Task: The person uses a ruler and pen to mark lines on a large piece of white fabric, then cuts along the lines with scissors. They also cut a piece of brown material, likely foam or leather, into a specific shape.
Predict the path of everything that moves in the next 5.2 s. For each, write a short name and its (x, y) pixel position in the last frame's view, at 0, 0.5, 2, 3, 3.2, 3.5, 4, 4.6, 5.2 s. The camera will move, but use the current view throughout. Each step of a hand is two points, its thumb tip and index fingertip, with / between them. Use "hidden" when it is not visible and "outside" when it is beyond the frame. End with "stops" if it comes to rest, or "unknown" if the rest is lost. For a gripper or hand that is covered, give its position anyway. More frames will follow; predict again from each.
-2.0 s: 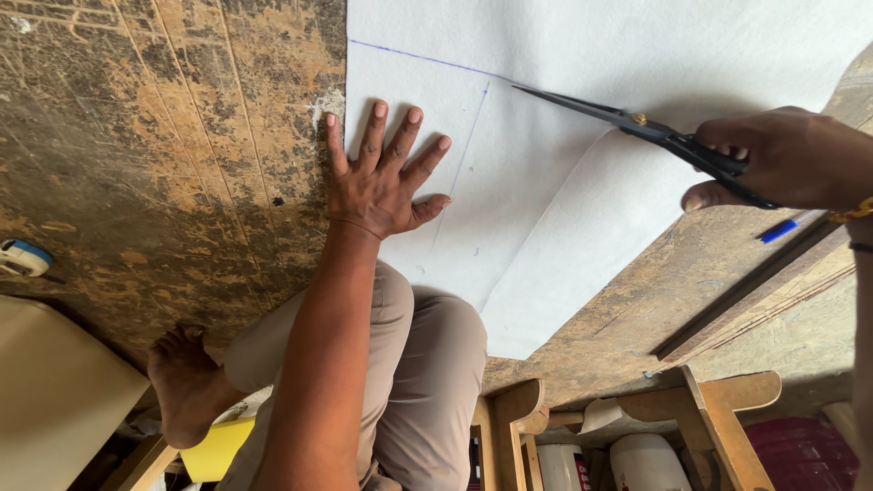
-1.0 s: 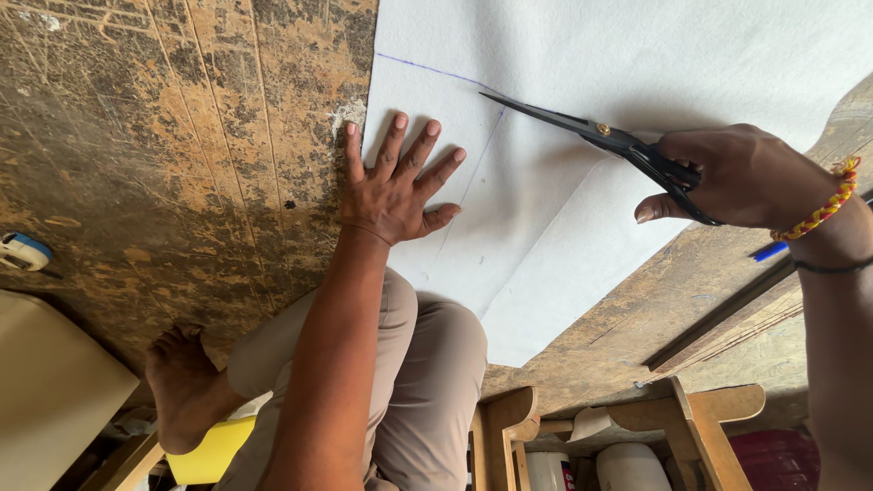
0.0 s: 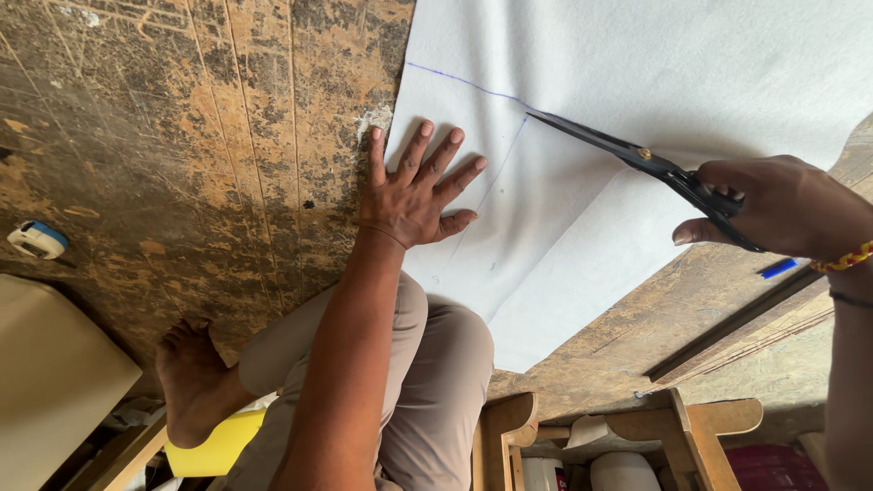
black tailor's scissors: (647, 160) (597, 140) (580, 131) (552, 123) (542, 118) (543, 116) (555, 134) (668, 158) (562, 336)
left hand: (474, 217)/(482, 160) (477, 218)/(485, 161) (481, 218)/(489, 162) (482, 220)/(489, 165) (482, 220)/(490, 163) (484, 219)/(490, 165) (484, 218)/(491, 167) (466, 211)/(469, 162) (469, 172)/(458, 90)
right hand: (671, 238)/(709, 218) (622, 223)/(662, 192) (608, 219)/(651, 183) (583, 211)/(622, 169) (574, 208)/(617, 167) (572, 198)/(619, 166) (587, 206)/(621, 183) (570, 243)/(599, 253) (506, 368)/(537, 381)

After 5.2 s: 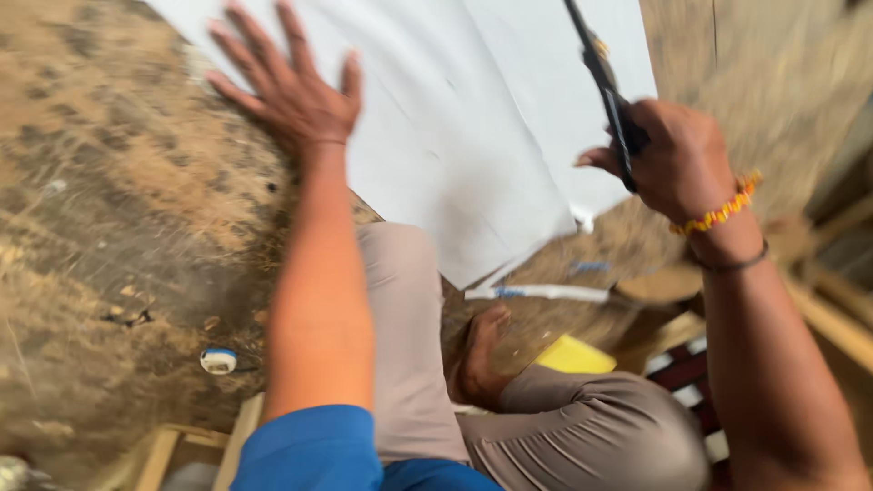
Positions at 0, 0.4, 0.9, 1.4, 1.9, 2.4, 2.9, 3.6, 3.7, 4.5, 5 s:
black tailor's scissors: (599, 65) (555, 240) (561, 288) (511, 277) (521, 271) (522, 264) (524, 262) (527, 264) (526, 261) (523, 254) (519, 246)
left hand: (349, 39)/outside (336, 37)/outside (486, 268)/(479, 230) (446, 257)/(458, 239) (467, 261)/(477, 244) (486, 275)/(498, 256) (492, 277)/(498, 262) (493, 281)/(500, 266) (493, 280)/(500, 265) (491, 275)/(501, 259) (500, 278)/(502, 264)
right hand: (581, 162)/(630, 139) (535, 300)/(550, 294) (520, 340)/(529, 337) (550, 351)/(556, 347) (533, 321)/(537, 315) (536, 313)/(538, 307) (537, 309)/(539, 301) (539, 309)/(543, 305) (539, 307)/(544, 304) (534, 303)/(547, 303) (529, 285)/(535, 282)

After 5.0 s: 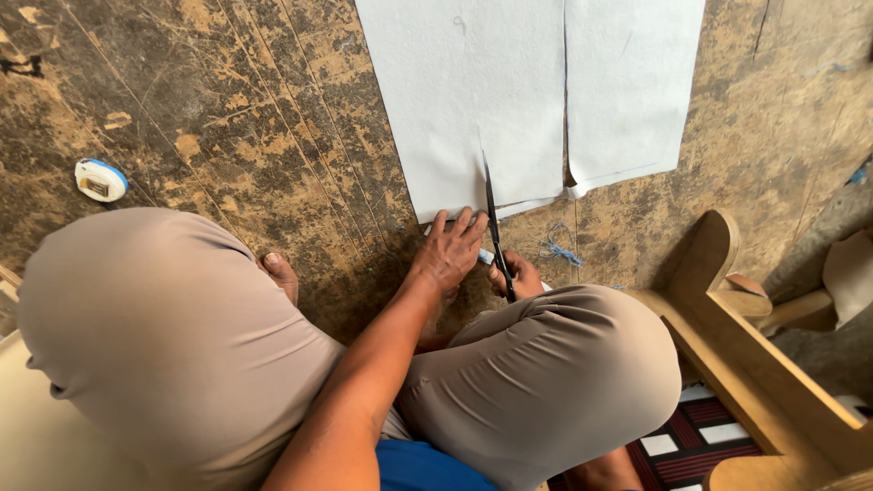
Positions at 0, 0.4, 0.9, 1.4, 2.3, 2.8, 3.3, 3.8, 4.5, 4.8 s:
black tailor's scissors: (494, 225) (491, 217) (490, 201) (488, 181) (487, 147) (484, 123) (478, 94) (474, 66) (467, 28) outside
left hand: (464, 247)/(471, 236) (460, 247)/(472, 234) (462, 254)/(477, 237) (460, 252)/(476, 244) (457, 270)/(481, 232) (490, 259)/(491, 224) (488, 265)/(492, 216) (344, 58)/(330, 66) (347, 60)/(339, 85) (348, 56)/(341, 82)
right hand: (491, 267)/(496, 271) (489, 264)/(497, 269) (485, 247)/(491, 252) (484, 228)/(487, 232) (482, 197)/(489, 207) (482, 173)/(490, 186) (474, 152)/(482, 167) (470, 132)/(480, 147) (462, 98)/(475, 118) (460, 64)/(474, 89)

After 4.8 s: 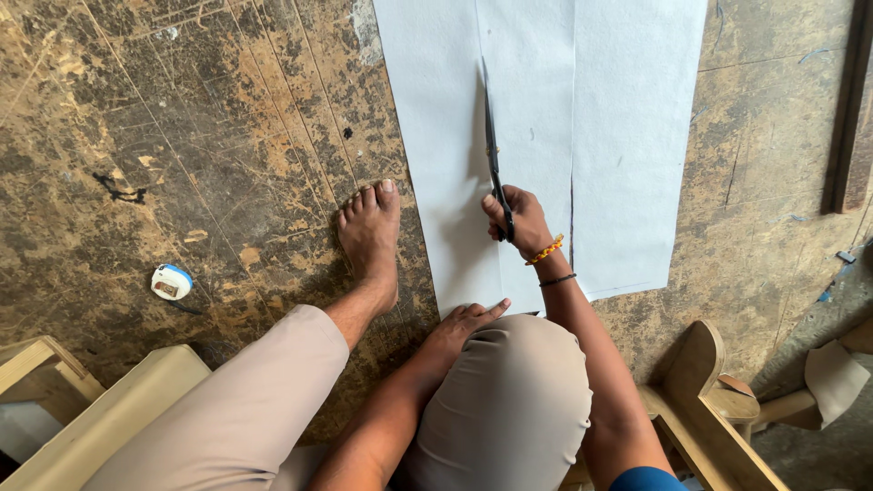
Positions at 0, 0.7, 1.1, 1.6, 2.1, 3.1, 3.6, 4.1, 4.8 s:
black tailor's scissors: (492, 151) (487, 120) (483, 94) (476, 62) (474, 34) (715, 236) (781, 253) stops
brown leather strip with white backing: hidden hidden hidden hidden (528, 90) (528, 90) (528, 90) (504, 140) (485, 140)
left hand: (392, 188)/(380, 199) (392, 188)/(384, 195) (390, 186)/(383, 198) (391, 189)/(384, 201) (392, 188)/(383, 204) (385, 90)/(365, 44) (480, 14)/outside outside outside
right hand: (484, 197)/(493, 212) (481, 171)/(493, 187) (477, 148)/(491, 168) (474, 121)/(488, 144) (469, 96)/(485, 121) (613, 232)/(638, 236) (536, 281)/(570, 268) (527, 280)/(550, 281) (508, 336)/(515, 333)

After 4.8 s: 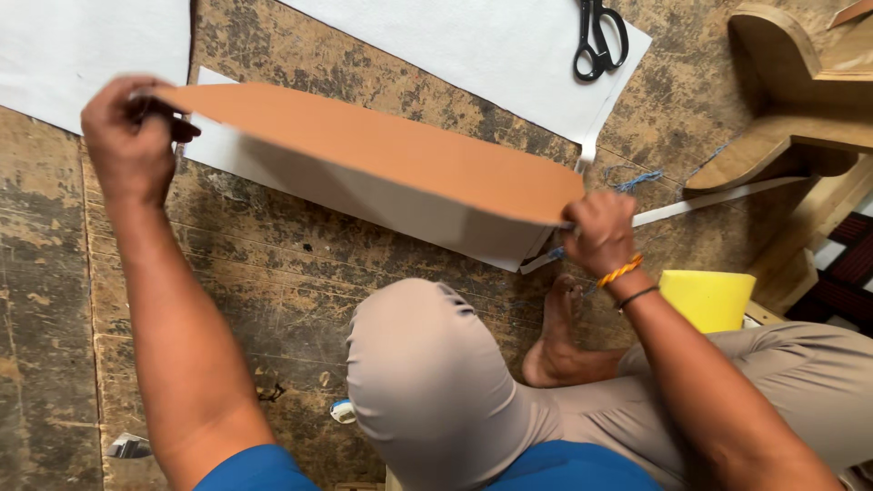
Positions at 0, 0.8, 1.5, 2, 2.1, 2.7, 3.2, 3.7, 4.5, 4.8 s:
brown leather strip with white backing: (375, 147) (368, 185) (380, 181) (379, 185) (367, 180) (356, 187) (332, 206) (316, 228) stops
white fabric strip: (348, 195) (348, 195) (381, 147) (382, 149) (376, 147) (372, 151) (341, 169) (315, 192) stops
left hand: (158, 108)/(173, 97) (211, 130)/(197, 131) (215, 111)/(209, 123) (205, 107)/(196, 115) (200, 111)/(193, 113) (195, 135)/(167, 133) (162, 191)/(148, 192) (154, 271)/(135, 285) (150, 274)/(145, 287) (149, 273)/(146, 288)
right hand: (572, 227)/(572, 222) (524, 221)/(538, 214) (534, 234)/(536, 229) (530, 232)/(536, 232) (526, 234)/(537, 235) (520, 225)/(544, 216) (584, 191)/(587, 195) (469, 191)/(486, 185) (476, 174)/(485, 182) (474, 172)/(485, 184)

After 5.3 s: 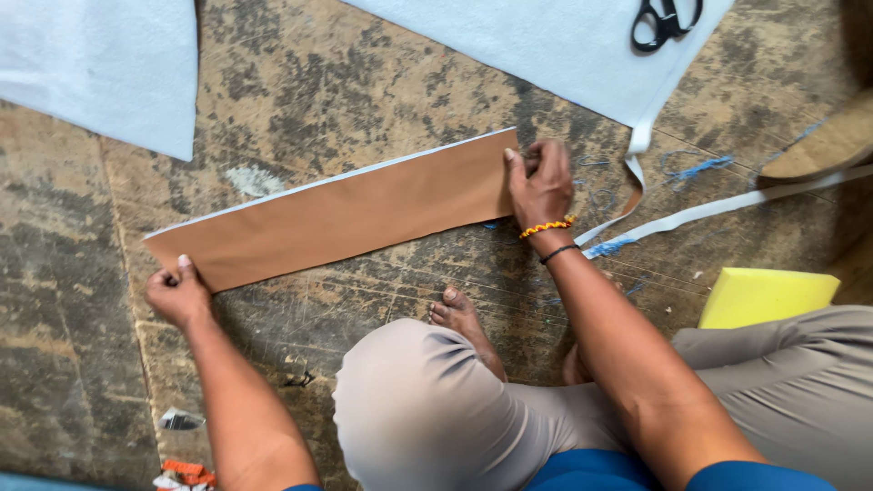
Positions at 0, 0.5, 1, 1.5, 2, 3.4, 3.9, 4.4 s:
black tailor's scissors: (663, 19) (663, 19) (663, 19) (663, 19) (663, 19) hidden (587, 173) (541, 219)
brown leather strip with white backing: (341, 214) (352, 213) (372, 206) (380, 199) (362, 211) (342, 216) (330, 219) (322, 222)
white fabric strip: (331, 177) (342, 175) (361, 167) (371, 163) (348, 174) (335, 175) (324, 178) (313, 183)
left hand: (184, 251)/(176, 266) (176, 256)/(175, 265) (188, 252)/(184, 257) (195, 254)/(193, 257) (244, 225)/(212, 225) (482, 200)/(481, 153) (488, 198)/(486, 149) (499, 196)/(499, 147)
right hand: (512, 154)/(531, 158) (449, 184)/(460, 172) (458, 179)/(470, 164) (465, 178)/(480, 166) (458, 180)/(468, 170) unknown

